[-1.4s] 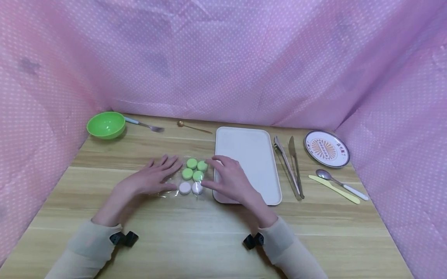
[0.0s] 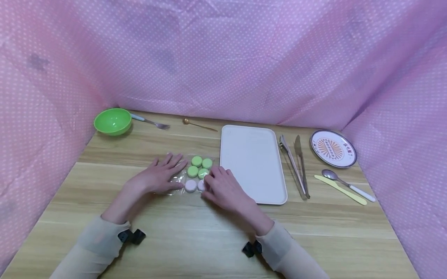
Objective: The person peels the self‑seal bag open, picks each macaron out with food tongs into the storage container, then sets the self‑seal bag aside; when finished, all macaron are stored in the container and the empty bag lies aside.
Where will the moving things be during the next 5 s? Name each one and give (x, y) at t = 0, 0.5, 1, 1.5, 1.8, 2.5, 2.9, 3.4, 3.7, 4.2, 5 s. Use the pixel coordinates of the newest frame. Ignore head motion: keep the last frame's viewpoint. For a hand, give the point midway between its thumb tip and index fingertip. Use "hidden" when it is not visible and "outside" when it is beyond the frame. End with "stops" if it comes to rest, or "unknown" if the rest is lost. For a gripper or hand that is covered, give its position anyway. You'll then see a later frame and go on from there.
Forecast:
right hand: (203, 194) (205, 191) (206, 189) (206, 186) (208, 186) (205, 183) (210, 182) (216, 182) (209, 180) (212, 176) (212, 170)

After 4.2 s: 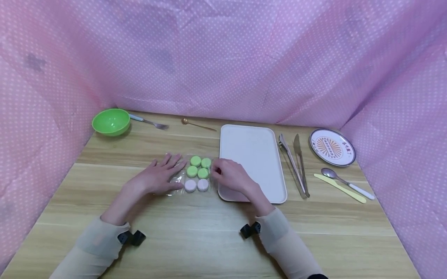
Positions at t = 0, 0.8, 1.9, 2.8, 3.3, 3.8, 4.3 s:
right hand: (212, 175) (212, 169) (266, 155) (294, 154) (292, 156) (294, 156) (296, 156)

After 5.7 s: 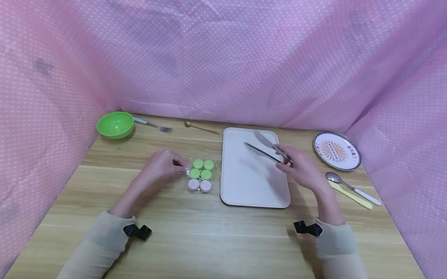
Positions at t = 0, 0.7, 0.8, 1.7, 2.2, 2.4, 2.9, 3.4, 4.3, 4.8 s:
metal food tongs: (276, 153) (246, 169) (244, 169) (237, 171) (232, 171) (231, 171) (231, 169) (246, 163) (230, 168) (229, 168)
left hand: (183, 171) (179, 168) (178, 167) (177, 167) (178, 167) (178, 166) (179, 165) stops
right hand: (276, 156) (244, 173) (242, 174) (236, 178) (231, 177) (231, 177) (231, 177) (242, 170) (229, 175) (229, 175)

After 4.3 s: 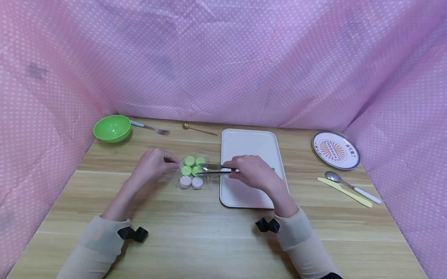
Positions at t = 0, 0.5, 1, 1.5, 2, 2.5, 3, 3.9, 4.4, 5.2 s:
metal food tongs: (228, 170) (227, 170) (228, 170) (233, 165) (237, 166) (233, 164) (226, 167) (221, 167) (224, 166) (250, 158)
green macaron: (197, 170) (197, 170) (197, 170) (197, 170) (197, 170) (197, 170) (197, 170) (192, 169) (193, 167) (220, 155)
right hand: (227, 176) (228, 177) (228, 177) (234, 173) (238, 174) (232, 172) (224, 173) (221, 175) (223, 174) (249, 164)

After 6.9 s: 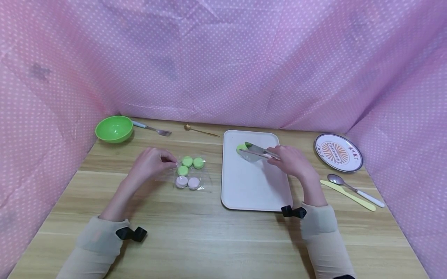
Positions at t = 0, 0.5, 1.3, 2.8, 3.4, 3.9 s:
metal food tongs: (267, 155) (254, 160) (231, 173) (223, 164) (224, 161) (227, 161)
right hand: (267, 156) (251, 163) (230, 179) (220, 169) (222, 165) (224, 167)

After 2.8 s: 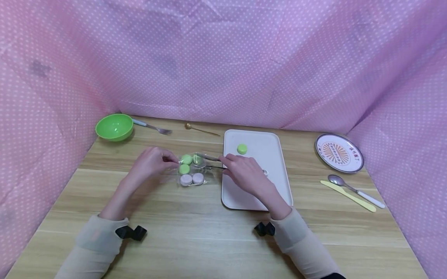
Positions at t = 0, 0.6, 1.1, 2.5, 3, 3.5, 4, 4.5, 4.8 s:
metal food tongs: (223, 164) (225, 161) (228, 161) (230, 163) (233, 165) (235, 170) stops
green macaron: (198, 159) (201, 156) (202, 157) (204, 162) (206, 164) (206, 169) stops
right hand: (221, 168) (223, 165) (225, 166) (230, 170) (232, 171) (233, 174) (231, 177) (229, 173) (230, 173)

